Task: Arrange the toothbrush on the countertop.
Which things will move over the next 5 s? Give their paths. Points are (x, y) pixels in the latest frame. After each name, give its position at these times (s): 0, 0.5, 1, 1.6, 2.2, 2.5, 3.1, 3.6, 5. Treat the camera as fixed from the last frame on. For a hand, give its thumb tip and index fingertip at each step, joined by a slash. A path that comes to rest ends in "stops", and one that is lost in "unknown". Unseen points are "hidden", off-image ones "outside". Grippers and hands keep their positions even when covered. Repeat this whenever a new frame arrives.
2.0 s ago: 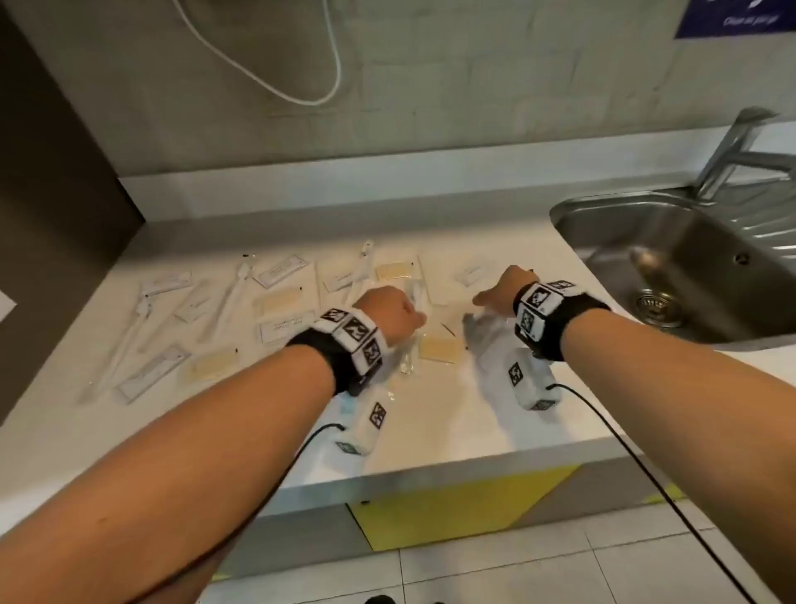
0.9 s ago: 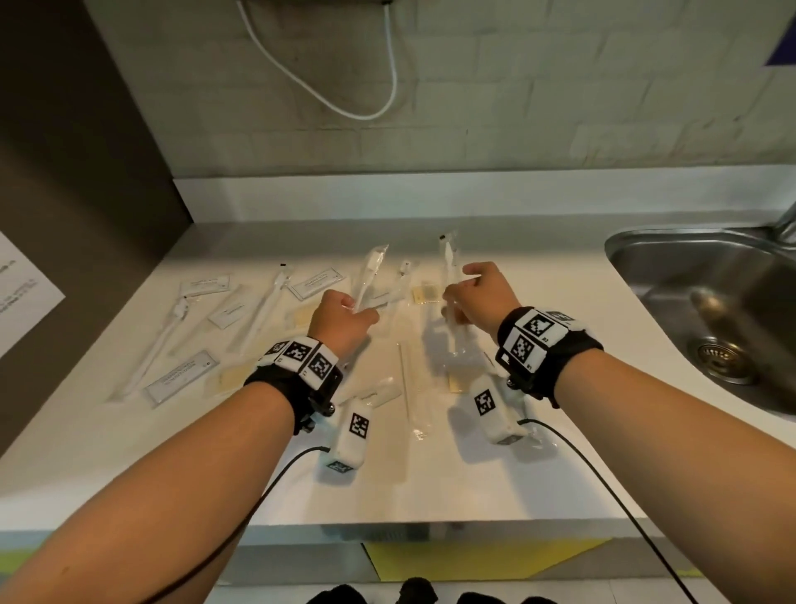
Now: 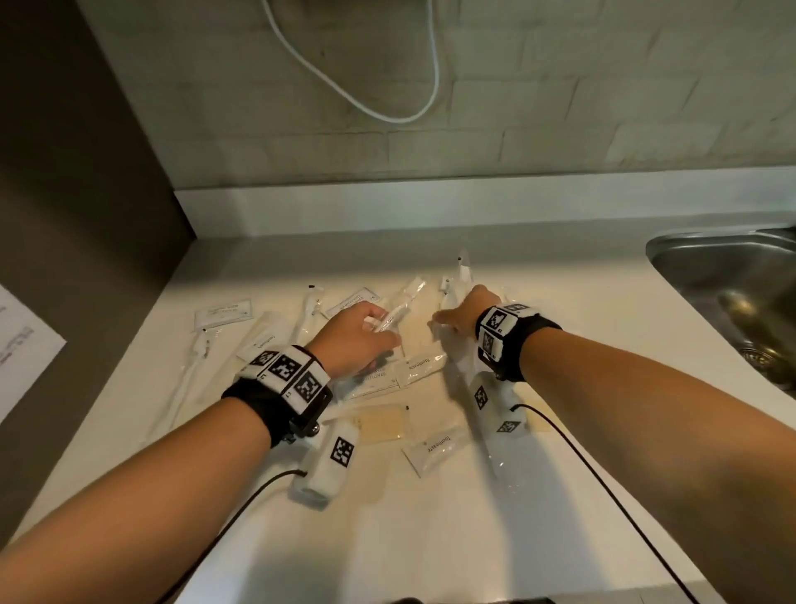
wrapped white toothbrush: (391, 314) (283, 318) (297, 323) (278, 295) (151, 302) (81, 305) (88, 319) (136, 301) (167, 322)
wrapped white toothbrush: (465, 293) (430, 269) (392, 295) (351, 292) (238, 289) (159, 295) (153, 307) (190, 303) (211, 321)
wrapped white toothbrush: (449, 318) (405, 289) (361, 338) (320, 315) (198, 310) (131, 309) (129, 320) (165, 308) (192, 324)
wrapped white toothbrush: (305, 321) (305, 321) (304, 342) (293, 297) (172, 302) (104, 303) (108, 318) (156, 304) (183, 324)
wrapped white toothbrush: (184, 377) (184, 377) (184, 377) (184, 377) (184, 377) (184, 377) (173, 398) (196, 306) (214, 324)
white printed sachet: (224, 314) (224, 314) (224, 314) (224, 314) (224, 314) (224, 314) (224, 314) hidden (305, 385)
left hand: (401, 337)/(393, 317) (302, 344)/(279, 326) (312, 353)/(306, 353) (319, 310)/(318, 309) (207, 315)/(216, 304) (152, 325)/(141, 306) (151, 335)/(139, 324) (201, 309)/(205, 293) (224, 355)/(220, 327)
right hand: (430, 317)/(466, 298) (399, 292)/(423, 272) (365, 322)/(375, 324) (324, 306)/(321, 318) (209, 288)/(233, 285) (192, 271)/(206, 279) (200, 378)/(193, 378) (210, 298)/(205, 296) (318, 434)/(302, 387)

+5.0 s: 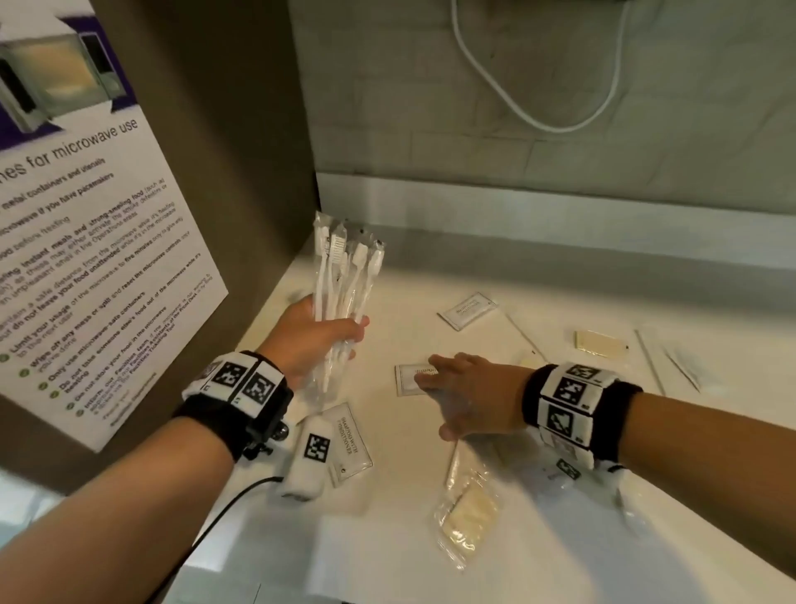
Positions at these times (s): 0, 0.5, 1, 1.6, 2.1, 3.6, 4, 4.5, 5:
wrapped white toothbrush: (320, 293) (356, 297) (389, 281) (393, 297) (375, 302) (329, 290) (330, 291) (328, 293) (323, 295)
wrapped white toothbrush: (351, 299) (386, 305) (416, 291) (425, 309) (424, 293) stops
wrapped white toothbrush: (340, 299) (373, 305) (405, 290) (412, 311) (401, 313) (377, 313) (394, 311) stops
wrapped white toothbrush: (331, 296) (368, 300) (400, 284) (404, 302) (387, 304) (355, 301) (351, 302) stops
wrapped white toothbrush: (362, 303) (396, 313) (429, 300) (442, 315) (450, 293) stops
white printed sachet: (420, 379) (437, 393) stops
white printed sachet: (468, 310) (457, 317) (495, 348) stops
left hand: (363, 334)/(359, 306) (394, 335)/(393, 311) (429, 310)/(423, 292) (423, 320)/(397, 317) (378, 301)/(382, 305) (367, 329)/(349, 311) (353, 309)/(343, 303) (355, 313)/(350, 310) (353, 335)/(357, 313)
right hand: (440, 431)/(422, 380) (440, 342)/(443, 312) (433, 284)/(449, 269) (446, 318)/(464, 299) (390, 330)/(385, 303) (371, 337)/(386, 312) (377, 327)/(404, 315) (401, 329)/(413, 296) (381, 363)/(383, 337)

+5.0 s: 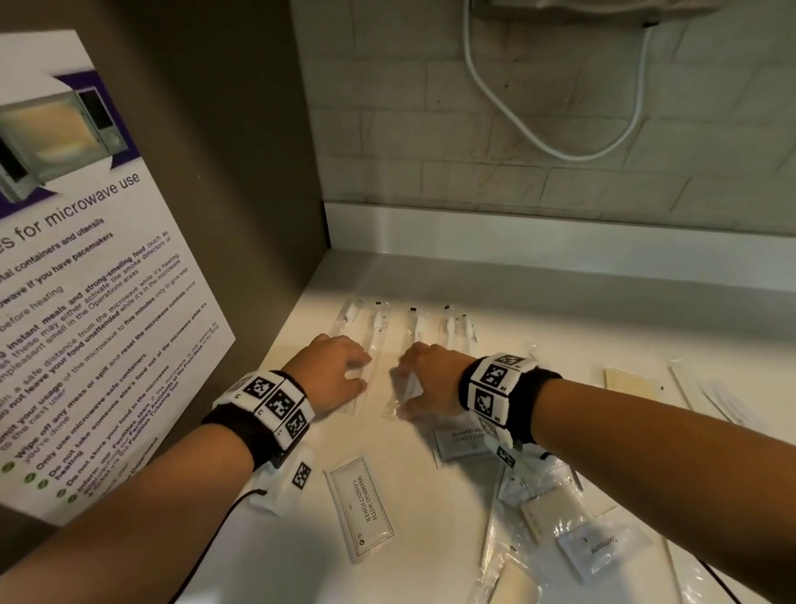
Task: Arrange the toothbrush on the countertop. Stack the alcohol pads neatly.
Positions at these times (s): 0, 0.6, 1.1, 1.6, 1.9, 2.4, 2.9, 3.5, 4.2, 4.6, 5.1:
wrapped white toothbrush: (449, 336) (449, 336) (449, 336) (449, 336) (449, 336) (451, 349) (419, 356) stops
wrapped white toothbrush: (409, 355) (393, 350) stops
wrapped white toothbrush: (369, 351) (369, 351) (369, 351) (369, 351) (369, 351) (369, 332) (369, 331) (365, 338) stops
wrapped white toothbrush: (470, 338) (470, 338) (470, 338) (470, 338) (470, 338) (470, 338) (470, 338) (473, 355) (451, 365) stops
left hand: (366, 379)/(370, 353) (346, 357)/(349, 339) (332, 367)/(329, 346) (333, 364)/(330, 343) (333, 361)/(332, 344) (405, 384)/(404, 357) (399, 381)/(398, 354) (425, 372)/(421, 348) (424, 387)/(424, 361) (427, 384)/(427, 360) (465, 419)/(470, 411)
right hand: (398, 413)/(399, 381) (380, 400)/(375, 363) (354, 403)/(351, 377) (355, 399)/(356, 362) (362, 384)/(363, 342) (437, 392)/(439, 350) (405, 396)/(409, 352) (466, 367)/(475, 355) (452, 401)/(446, 357) (451, 397)/(447, 354) (543, 444)/(537, 430)

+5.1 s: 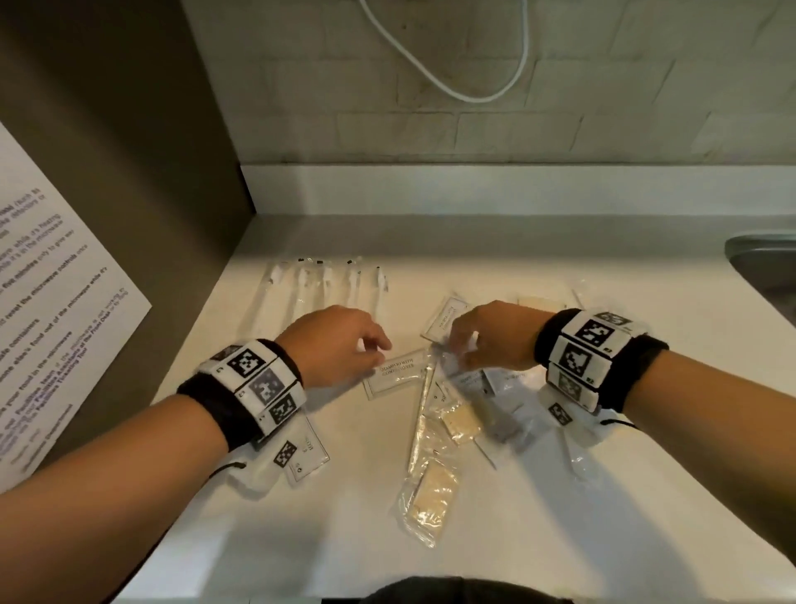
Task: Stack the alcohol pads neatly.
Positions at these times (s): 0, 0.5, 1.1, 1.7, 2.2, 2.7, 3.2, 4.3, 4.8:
white printed sachet: (397, 372) (394, 419) (377, 390) (273, 341) (227, 344) (284, 338) (483, 309) (600, 348) (543, 345)
white printed sachet: (307, 451) (307, 451) (307, 451) (307, 451) (292, 441) (304, 428) (519, 349) hidden hidden
white printed sachet: (445, 320) (445, 320) (440, 329) (413, 374) (312, 434) (331, 443) (536, 362) hidden hidden
white printed sachet: hidden (794, 447) (794, 447) (794, 447) (794, 447) (794, 447) hidden (775, 444) (660, 352)
left hand: (387, 350)/(394, 344) (412, 420)/(407, 399) (378, 410)/(368, 405) (289, 357)/(292, 352) (216, 365)/(234, 357) (260, 356)/(278, 337) (514, 317)/(510, 294) (615, 341)/(624, 326) (564, 343)/(580, 323)
right hand: (457, 362)/(454, 353) (485, 421)/(488, 407) (447, 330)/(438, 318) (394, 377)/(403, 357) (283, 439)/(305, 402) (312, 443)/(312, 422) (497, 342)/(513, 303) outside/(769, 422) (648, 373)/(653, 333)

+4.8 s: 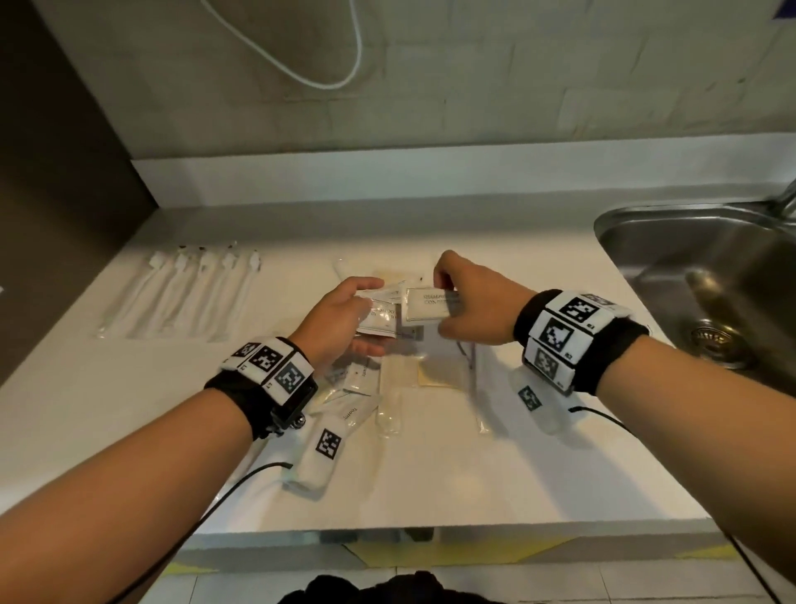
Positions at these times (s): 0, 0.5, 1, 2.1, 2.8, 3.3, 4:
white printed sachet: (377, 311) (313, 278) (203, 312) (230, 303) (200, 320) (161, 377) (171, 377)
white printed sachet: hidden hidden (352, 355) (282, 313) hidden hidden hidden
white printed sachet: (432, 305) (304, 261) hidden hidden hidden hidden hidden
left hand: (367, 305)/(388, 286) (314, 268)/(313, 257) (200, 302)/(193, 268) (232, 303)/(233, 276) (194, 331)/(198, 304) (145, 388)/(156, 370) (150, 401)/(155, 374)
right hand: (438, 328)/(441, 291) (365, 303)/(373, 270) (338, 366)/(334, 360) (292, 329)/(299, 308) (212, 355)/(230, 317) (160, 407)/(175, 376) (174, 402)/(187, 373)

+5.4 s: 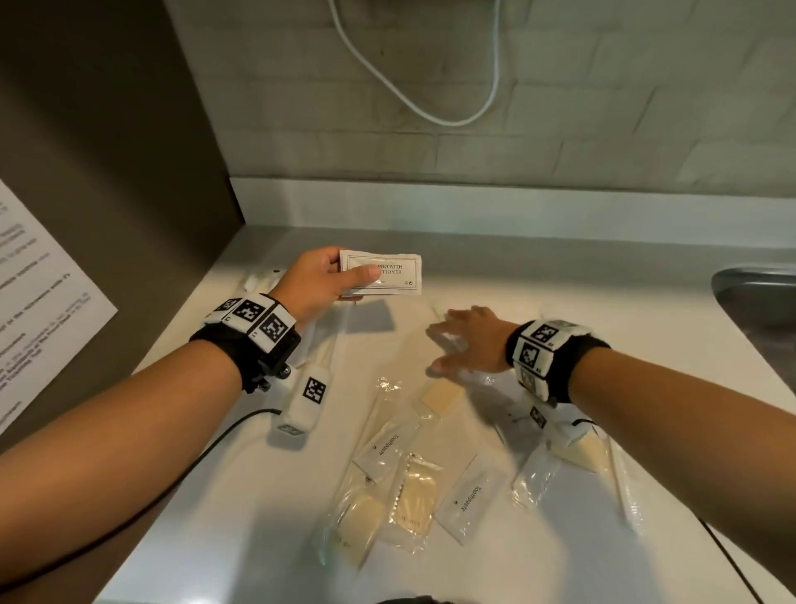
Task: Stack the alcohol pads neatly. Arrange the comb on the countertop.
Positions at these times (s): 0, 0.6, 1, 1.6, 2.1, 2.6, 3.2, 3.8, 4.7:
white printed sachet: (381, 273) (416, 289) (417, 282) (405, 290) (410, 293) (407, 286) (407, 283) (404, 314) (404, 314)
wrapped yellow soap bar: (440, 396) (460, 459) (462, 466) stops
comb in clear wrapper: (445, 326) (442, 397) (465, 420) (465, 420) (465, 420) (465, 420) (465, 420) (465, 420) (444, 396)
comb in clear wrapper: (371, 430) (371, 430) (371, 430) (371, 430) (371, 430) (371, 430) (371, 430) (371, 430) (375, 401)
left hand: (375, 271)/(369, 262) (406, 284)/(401, 275) (407, 281)/(402, 275) (415, 290)/(386, 303) (397, 332)/(400, 298) (390, 318)/(394, 299) (392, 313)/(394, 296) (397, 356)/(382, 337) (405, 371)/(389, 377)
right hand: (429, 365)/(429, 324) (448, 427)/(442, 398) (426, 320)/(433, 256) (420, 318)/(415, 294) (413, 329)/(408, 294) (419, 323)/(420, 294) (419, 318)/(421, 292) (438, 369)/(453, 347) (432, 418)/(460, 393)

